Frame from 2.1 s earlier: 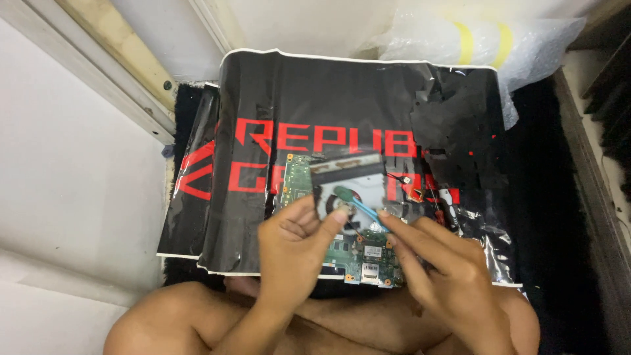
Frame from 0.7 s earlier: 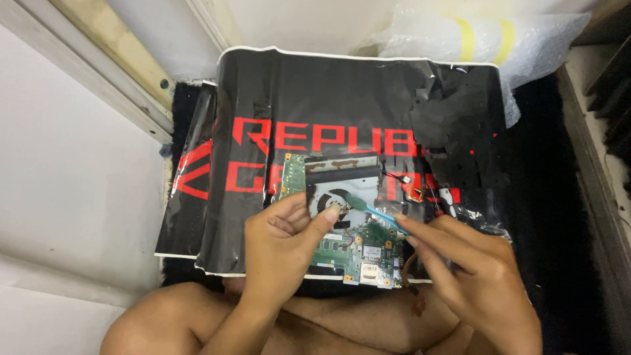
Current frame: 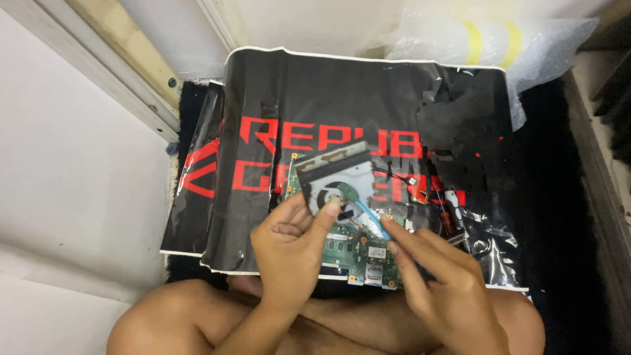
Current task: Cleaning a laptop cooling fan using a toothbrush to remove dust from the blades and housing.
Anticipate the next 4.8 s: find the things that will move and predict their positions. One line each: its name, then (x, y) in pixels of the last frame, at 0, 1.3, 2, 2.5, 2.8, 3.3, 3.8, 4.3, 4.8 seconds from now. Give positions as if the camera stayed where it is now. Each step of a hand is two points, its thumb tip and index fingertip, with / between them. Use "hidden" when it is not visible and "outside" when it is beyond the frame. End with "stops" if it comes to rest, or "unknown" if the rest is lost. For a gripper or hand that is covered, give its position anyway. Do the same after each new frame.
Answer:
silver and black laptop cooling fan: (336, 183) (363, 201) (358, 192) (341, 185) (351, 191) (360, 199) (364, 205) (362, 201) (358, 200)
blue toothbrush with green head: (375, 221) (373, 271) (415, 229) (383, 219) (386, 218) (389, 216) (388, 219) (384, 217) (382, 218)
left hand: (334, 212)/(328, 190) (355, 235)/(348, 211) (348, 225)/(341, 194) (334, 213)/(330, 193) (344, 219)/(342, 199) (347, 225)/(346, 198) (349, 228)/(350, 202) (349, 226)/(352, 207) (344, 223)/(347, 202)
right hand: (394, 256)/(383, 223) (389, 286)/(390, 267) (431, 258)/(426, 225) (419, 254)/(399, 222) (419, 255)/(399, 219) (421, 247)/(401, 216) (423, 251)/(401, 217) (417, 251)/(394, 216) (416, 254)/(393, 220)

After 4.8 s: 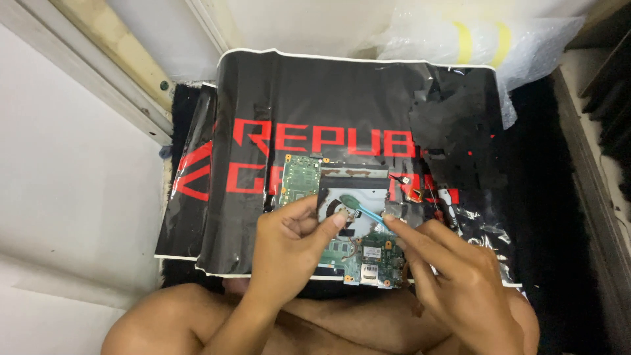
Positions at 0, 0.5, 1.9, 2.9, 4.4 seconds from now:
silver and black laptop cooling fan: (353, 200) (353, 198) (346, 189) stops
blue toothbrush with green head: (377, 218) (374, 216) (385, 228) (386, 231) (374, 216)
left hand: (339, 223)/(342, 202) (339, 222)/(342, 202) (332, 215)/(331, 190) (334, 216)/(337, 194) (335, 215)/(336, 198)
right hand: (411, 253)/(388, 219) (405, 252)/(386, 217) (419, 269)/(398, 230) (418, 270)/(399, 236) (404, 255)/(385, 221)

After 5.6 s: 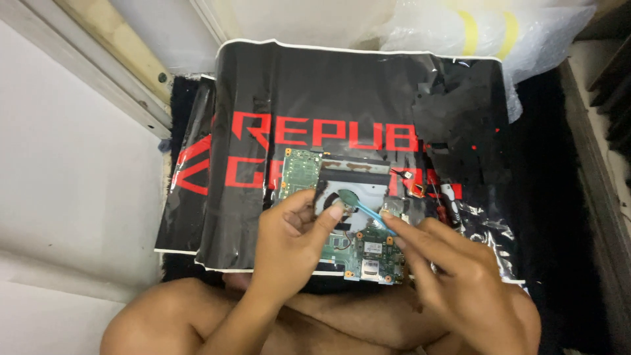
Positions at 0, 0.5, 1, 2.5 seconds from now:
blue toothbrush with green head: (375, 216) (412, 213) (379, 214) (388, 220)
right hand: (407, 256)/(387, 218) (434, 246)/(423, 214) (408, 253)/(391, 216) (418, 255)/(401, 223)

